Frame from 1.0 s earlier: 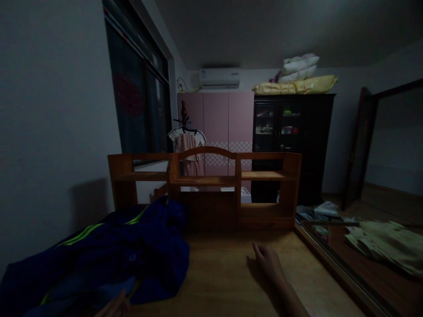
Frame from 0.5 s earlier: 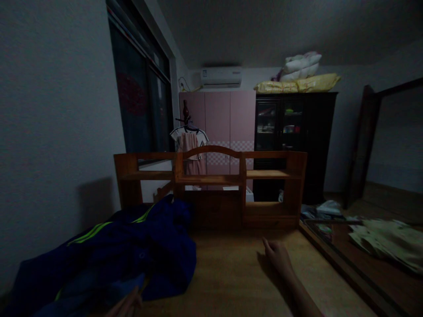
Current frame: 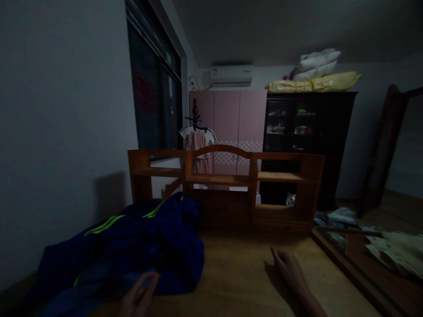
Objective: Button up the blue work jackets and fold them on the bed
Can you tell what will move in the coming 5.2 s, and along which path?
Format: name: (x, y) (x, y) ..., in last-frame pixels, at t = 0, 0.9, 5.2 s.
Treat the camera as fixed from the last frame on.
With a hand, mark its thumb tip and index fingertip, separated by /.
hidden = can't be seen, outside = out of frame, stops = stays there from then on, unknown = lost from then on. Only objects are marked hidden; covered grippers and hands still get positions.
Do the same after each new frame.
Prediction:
left hand: (156, 278)/(157, 271) (147, 224)/(147, 216) unknown

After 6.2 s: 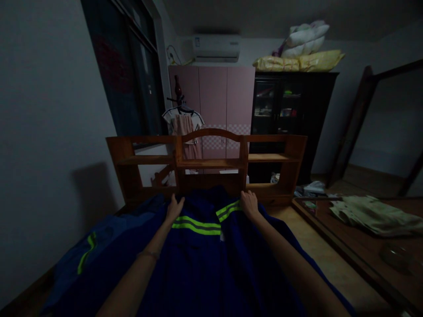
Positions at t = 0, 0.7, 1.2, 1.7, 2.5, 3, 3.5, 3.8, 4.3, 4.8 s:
dark blue work jacket with neon stripes: (215, 262) (216, 260) (218, 259) (221, 261) (219, 266) (217, 259) (213, 254) (212, 249) (211, 251) (215, 250)
left hand: (185, 200)/(181, 193) (206, 215)/(205, 205) (214, 206)/(213, 204) (226, 217)/(227, 214) (226, 219)/(228, 214) (222, 214)/(224, 209) (216, 202)/(211, 194) (215, 203)/(212, 191) (209, 218)/(211, 215) (207, 220)/(205, 202)
right hand: (244, 197)/(243, 196) (283, 230)/(282, 225) (296, 237)/(291, 236) (314, 212)/(306, 202) unknown

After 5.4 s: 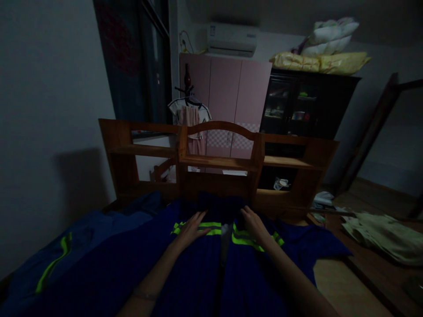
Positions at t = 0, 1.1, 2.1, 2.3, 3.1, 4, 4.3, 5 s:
dark blue work jacket with neon stripes: (218, 266) (216, 264) (224, 261) (225, 260) (224, 259) (226, 256) (225, 255) (221, 269)
left hand: (210, 230)/(208, 212) (217, 241)/(217, 236) (224, 233)/(228, 233) (224, 235)/(228, 236) (227, 235)/(225, 237) (228, 241)/(225, 235) stops
right hand: (248, 219)/(240, 212) (235, 253)/(226, 250) (235, 240)/(229, 237) (235, 239)/(230, 238) (229, 238)/(230, 240) (233, 235)/(235, 236) unknown

